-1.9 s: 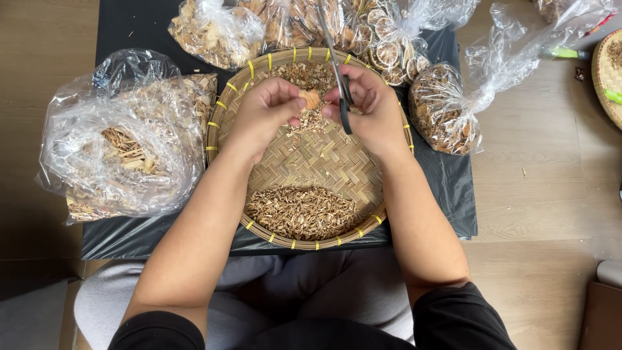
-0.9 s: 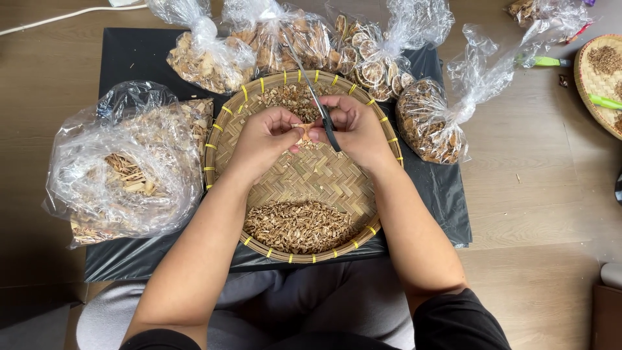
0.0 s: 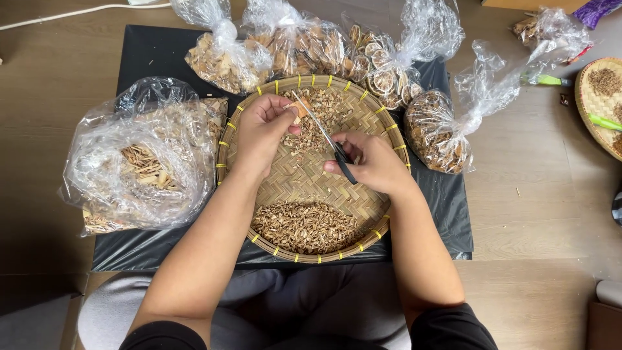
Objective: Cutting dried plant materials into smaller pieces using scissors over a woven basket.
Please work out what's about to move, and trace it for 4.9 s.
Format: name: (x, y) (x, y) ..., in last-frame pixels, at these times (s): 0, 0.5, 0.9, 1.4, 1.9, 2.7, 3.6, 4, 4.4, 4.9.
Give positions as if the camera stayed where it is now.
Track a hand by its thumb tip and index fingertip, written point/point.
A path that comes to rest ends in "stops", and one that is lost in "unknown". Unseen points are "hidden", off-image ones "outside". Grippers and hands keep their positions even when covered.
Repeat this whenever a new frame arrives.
black-handled scissors: (328, 139) (324, 140) (324, 141) (327, 142) (330, 144) (330, 144) (339, 121) (347, 121) (357, 118) (351, 119)
orange-tan dried plant slice: (298, 110) (301, 112) (301, 112) (301, 110) (302, 112) (298, 119) (320, 148) (323, 147) stops
left hand: (294, 112)/(292, 106) (297, 116)/(294, 108) (296, 115)/(294, 109) (299, 110)/(297, 104) (299, 114)/(303, 99) (297, 114)/(293, 106) (319, 154)/(321, 132) (320, 151)/(317, 130) (322, 148)/(320, 137) (325, 153)/(323, 139)
right hand: (326, 166)/(333, 144) (322, 166)/(328, 147) (321, 168)/(327, 151) (323, 169)/(323, 157) (331, 168)/(328, 164) (329, 171)/(328, 162) (328, 154)/(332, 129) (330, 151)/(335, 127) (334, 150)/(342, 123) (330, 156)/(336, 127)

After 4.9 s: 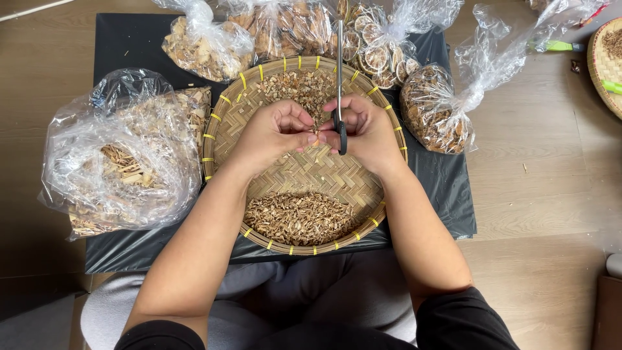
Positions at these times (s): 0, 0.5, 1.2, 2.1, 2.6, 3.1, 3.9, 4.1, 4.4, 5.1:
black-handled scissors: (339, 101) (333, 103) (353, 91) (346, 94) (357, 89) (357, 91) (348, 90) (342, 94) (345, 94) (323, 105)
right hand: (319, 141)/(324, 110) (319, 143)/(323, 111) (326, 129)/(336, 99) (325, 130)/(332, 102) (327, 121)/(340, 96) (327, 124)/(340, 96) (325, 125)/(336, 96) (323, 128)/(331, 100) (324, 127)/(334, 99) (313, 133)/(320, 105)

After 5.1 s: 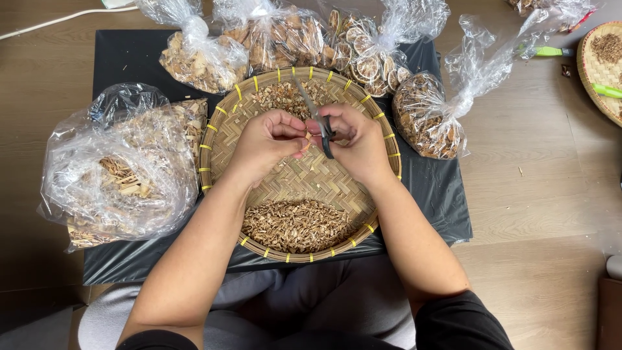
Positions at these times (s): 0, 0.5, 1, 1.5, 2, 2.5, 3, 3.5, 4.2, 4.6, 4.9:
black-handled scissors: (316, 115) (296, 146) (300, 144) (306, 132) (303, 133) (302, 135) (318, 117) (309, 137) (307, 142) stops
orange-tan dried plant slice: (307, 142) (306, 141) (304, 141) (302, 140) (298, 131) (294, 122) (290, 112) (289, 115) (287, 124) stops
left hand: (304, 145)/(303, 129) (304, 144)/(300, 131) (304, 144)/(300, 133) (310, 144)/(304, 130) (304, 144)/(303, 139) (303, 147)/(304, 138) (285, 119)/(285, 116) (287, 118)/(288, 118) (287, 126)/(285, 123) stops
right hand: (307, 142)/(312, 115) (309, 153)/(297, 124) (312, 155)/(301, 123) (310, 148)/(310, 116) (313, 148)/(308, 114) (311, 150)/(304, 115) (311, 149)/(321, 118) (299, 163)/(308, 150) (300, 166)/(309, 158) stops

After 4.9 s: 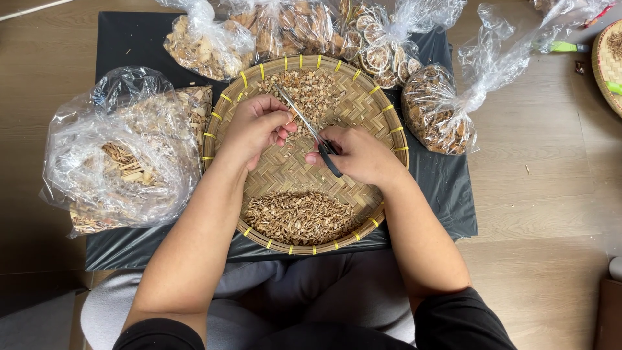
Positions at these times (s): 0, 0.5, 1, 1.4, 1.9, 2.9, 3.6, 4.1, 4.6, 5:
left hand: (292, 116)/(290, 114) (292, 117)/(288, 115) (296, 123)/(294, 121) (291, 129)/(291, 128) (288, 120)/(291, 117) (293, 119)/(294, 113) (291, 120)/(293, 114) (290, 119)/(292, 114) (288, 114)/(287, 107) (292, 120)/(290, 114)
right hand: (306, 158)/(316, 152) (310, 157)/(318, 152) (304, 158)/(319, 153) (313, 162)/(324, 162) (311, 157)/(325, 156) (307, 161)/(322, 153) (306, 163)/(318, 153) (306, 160)/(320, 153) stops

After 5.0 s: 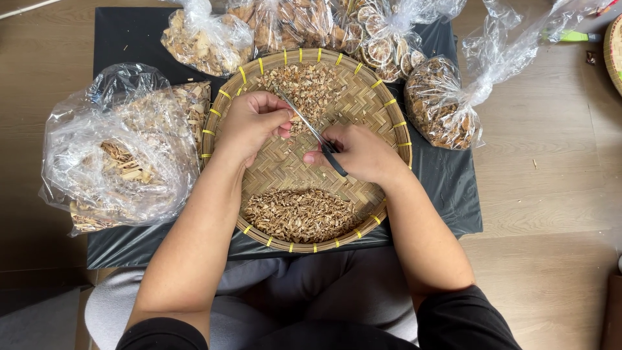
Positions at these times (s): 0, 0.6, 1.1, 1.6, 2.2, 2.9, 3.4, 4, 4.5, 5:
orange-tan dried plant slice: (294, 117) (289, 102) (293, 108) (294, 109) (296, 119) (293, 109) (292, 111) (292, 108) (291, 110) (292, 122)
left hand: (291, 115)/(289, 109) (283, 100)/(281, 97) (292, 106)/(287, 103) (292, 105)/(287, 105) (296, 118)/(295, 113) (288, 112)/(289, 104) (292, 112)/(288, 105) (292, 108)/(288, 101) (290, 108)/(288, 104) (293, 121)/(293, 115)

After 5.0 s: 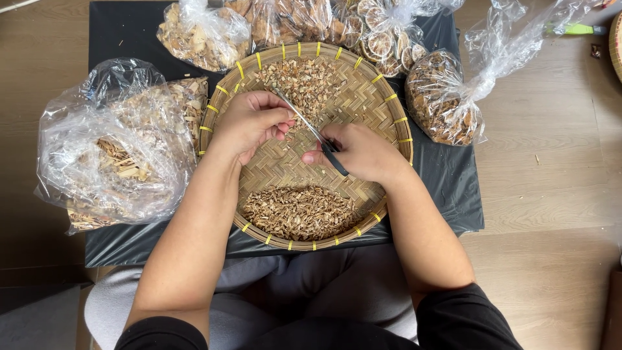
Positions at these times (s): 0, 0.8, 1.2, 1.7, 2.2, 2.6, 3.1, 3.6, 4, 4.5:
orange-tan dried plant slice: (292, 118) (295, 106) (294, 105) (294, 109) (292, 109) (297, 115) (294, 105) (294, 108) (294, 108) (297, 116)
left hand: (293, 117)/(292, 110) (293, 103)/(289, 99) (294, 102)/(290, 100) (295, 107)/(292, 106) (292, 107)/(290, 107) (297, 118)/(296, 115) (293, 108)/(292, 103) (294, 110)/(288, 103) (292, 106)/(287, 103) (294, 117)/(290, 113)

